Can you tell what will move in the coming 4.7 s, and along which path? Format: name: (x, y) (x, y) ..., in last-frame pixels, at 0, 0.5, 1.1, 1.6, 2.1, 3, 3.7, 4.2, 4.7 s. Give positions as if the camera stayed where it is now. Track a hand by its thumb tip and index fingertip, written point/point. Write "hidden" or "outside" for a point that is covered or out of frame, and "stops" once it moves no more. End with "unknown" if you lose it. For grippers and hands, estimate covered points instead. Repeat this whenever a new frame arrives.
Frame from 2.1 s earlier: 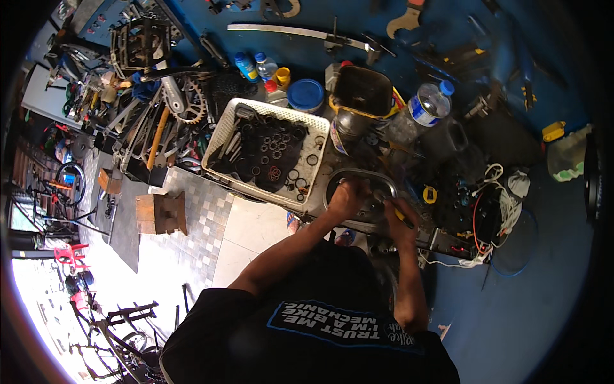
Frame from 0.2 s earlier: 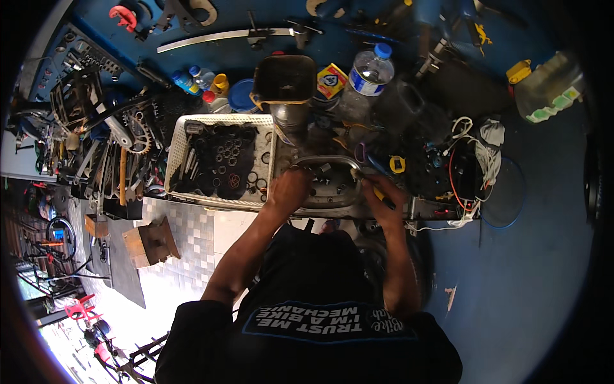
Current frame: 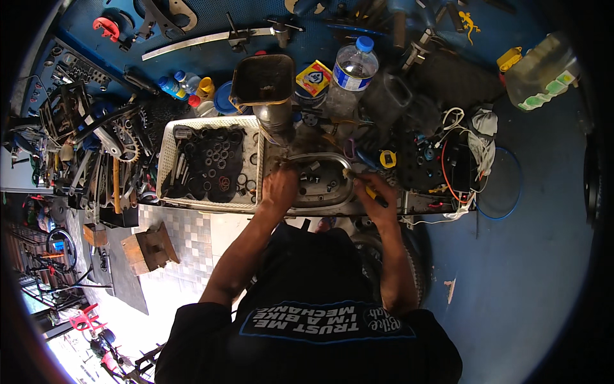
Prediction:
yellow and black handled brush: (367, 189) (355, 183) (344, 186) (350, 189) (345, 191) (372, 187) (377, 195) (379, 191) (344, 184)
small metal bike part: hidden (315, 177) (312, 173) (314, 172) (305, 176) (218, 160) hidden hidden hidden
left hand: (295, 181)/(296, 177) (317, 181)/(319, 172) (310, 177)/(307, 167) (312, 177)/(312, 166) (308, 179)/(301, 160) (222, 166)/(219, 151) (244, 177)/(242, 170) (344, 176)/(340, 168) (313, 179)/(309, 168)
right hand: (358, 184)/(360, 178) (347, 179)/(350, 172) (331, 183)/(331, 179) (341, 182)/(343, 178) (332, 183)/(332, 179) (361, 182)/(363, 180) (366, 187)/(367, 182) (367, 182)/(367, 178) (336, 180)/(339, 177)

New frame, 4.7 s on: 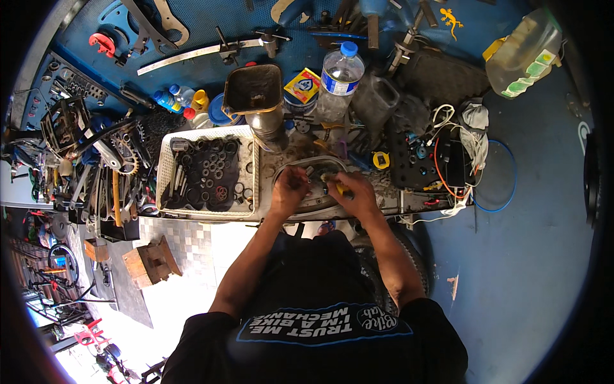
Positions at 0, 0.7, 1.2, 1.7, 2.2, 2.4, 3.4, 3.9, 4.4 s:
yellow and black handled brush: (339, 187) (340, 190) (367, 192) (369, 189) (352, 186) (355, 188) (355, 192) (344, 182) (341, 184)
small metal bike part: hidden hidden hidden hidden hidden hidden hidden (290, 176) (301, 182)
left hand: (308, 184)/(304, 173) (301, 184)/(292, 174) (338, 187)/(341, 174) (319, 195)/(320, 179) (194, 181)/(193, 169) (197, 182)/(197, 170) (286, 185)/(288, 179) (291, 175)/(291, 168) (304, 182)/(300, 170)
right hand: (330, 184)/(333, 181) (324, 185)/(327, 182) (352, 186)/(354, 182) (356, 183)/(359, 181) (342, 184)/(344, 179) (342, 185)/(344, 180) (344, 188)/(346, 183) (336, 182)/(342, 175) (329, 181)/(331, 178)

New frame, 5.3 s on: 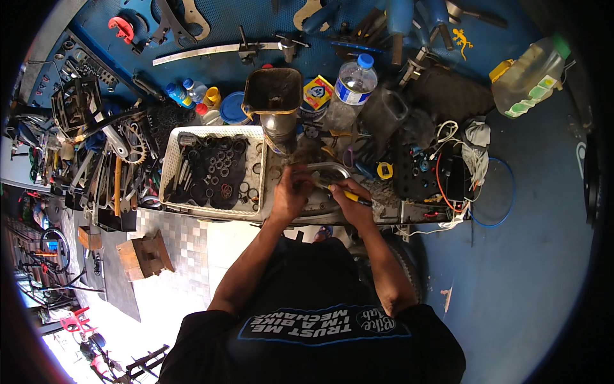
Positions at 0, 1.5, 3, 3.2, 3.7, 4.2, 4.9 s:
yellow and black handled brush: (347, 194) (346, 192) (366, 198) (371, 199) (361, 193) (356, 196) (352, 195)
left hand: (310, 183)/(295, 161) (304, 173)/(305, 170) (341, 186)/(341, 175) (337, 196)/(339, 186) (205, 176)/(199, 163) (201, 177)/(199, 164) (287, 189)/(289, 184)
right hand: (334, 189)/(334, 186) (338, 191)/(344, 186) (354, 193)/(356, 189) (358, 192)/(359, 189) (352, 191)/(353, 188) (344, 194)/(347, 190) (341, 191)/(346, 187)

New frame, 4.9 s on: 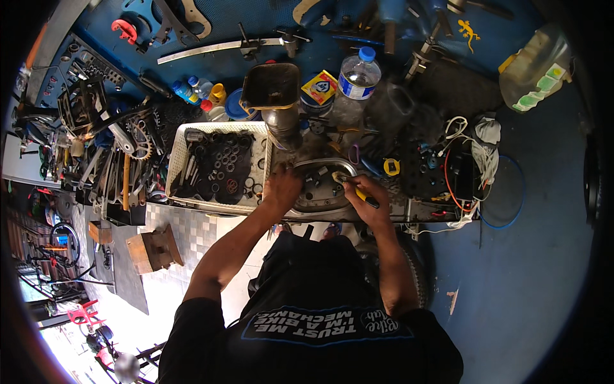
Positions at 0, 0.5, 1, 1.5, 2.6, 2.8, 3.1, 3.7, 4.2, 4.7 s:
yellow and black handled brush: (357, 191) (357, 187) (356, 194) (353, 195) (355, 192) (352, 193) (353, 197) (382, 194) (374, 188) (366, 192)
left hand: (293, 184)/(295, 179) (314, 185)/(315, 172) (320, 182)/(319, 173) (318, 184)/(318, 175) (316, 184)/(317, 175) (316, 185)/(317, 174) (317, 186)/(320, 175) (349, 196)/(355, 179) (235, 173)/(238, 164) (217, 178)/(218, 178)
right hand: (346, 187)/(350, 183) (340, 186)/(343, 181) (342, 186)/(343, 183) (341, 189)/(342, 187) (341, 192)/(346, 182) (339, 194)/(343, 186) (339, 193)/(342, 188) (369, 190)/(370, 189) (363, 184)/(365, 183) (356, 189)/(358, 188)

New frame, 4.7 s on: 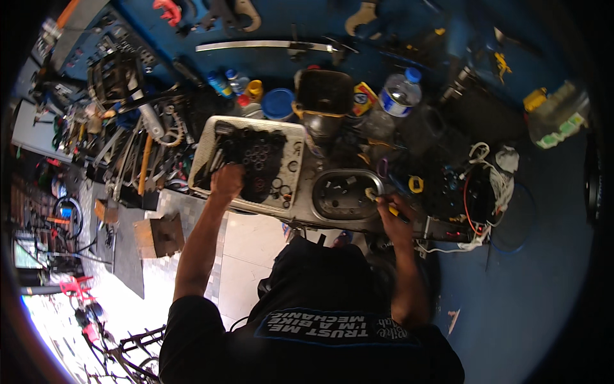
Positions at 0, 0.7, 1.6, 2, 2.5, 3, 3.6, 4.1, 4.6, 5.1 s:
yellow and black handled brush: (390, 206) (383, 204) (375, 214) (378, 208) (379, 207) (378, 201) (376, 200) (405, 206) (393, 200) (388, 204)
small metal bolt: hidden hidden (342, 196) (337, 190) (341, 192) (339, 190) (339, 191) (295, 176) (247, 159) hidden
left hand: (242, 174)/(242, 174) (324, 194)/(326, 181) (340, 197)/(341, 187) (339, 195)/(339, 185) (340, 197)/(340, 184) (339, 194)/(338, 183) (341, 194)/(337, 183) (372, 207)/(377, 194) (250, 163)/(252, 155) (240, 154)/(240, 151)
right hand: (381, 203)/(383, 202) (376, 199)/(381, 195) (363, 205)/(365, 200) (370, 204)/(375, 200) (363, 203)/(367, 197) (365, 194)/(364, 192) (366, 192)/(365, 191) (391, 195)/(392, 194) (383, 194)/(385, 190) (378, 197)/(379, 194)

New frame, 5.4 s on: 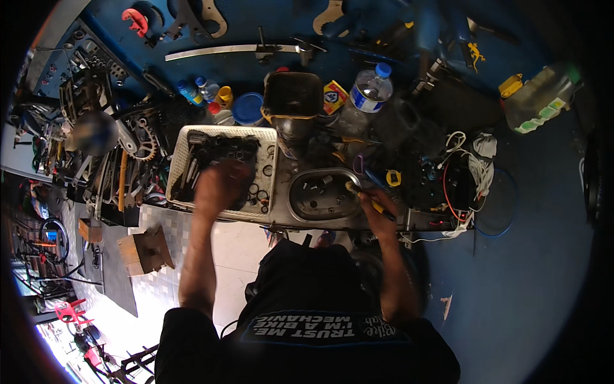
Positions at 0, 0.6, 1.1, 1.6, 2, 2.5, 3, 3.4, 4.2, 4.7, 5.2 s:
yellow and black handled brush: (372, 202) (359, 195) (352, 192) (356, 202) (363, 200) (371, 193) (354, 192) (357, 192) (363, 192) (383, 195) (376, 198)
left hand: (247, 176)/(246, 169) (301, 194)/(305, 184) (305, 196)/(306, 182) (320, 191)/(318, 180) (321, 189)/(318, 179) (317, 193)/(315, 184) (322, 187)/(322, 178) (326, 189)/(325, 176) (325, 188)/(324, 179) (348, 196)/(349, 188) (234, 167)/(235, 157)
right hand: (361, 196)/(363, 192) (349, 191)/(355, 185) (344, 190)/(351, 185) (343, 193)/(344, 192) (349, 190)/(346, 193) (357, 187)/(355, 192) (339, 189)/(342, 187) (341, 190)/(343, 188) (348, 189)/(349, 188) (366, 191)/(369, 188) (366, 197)/(369, 191)

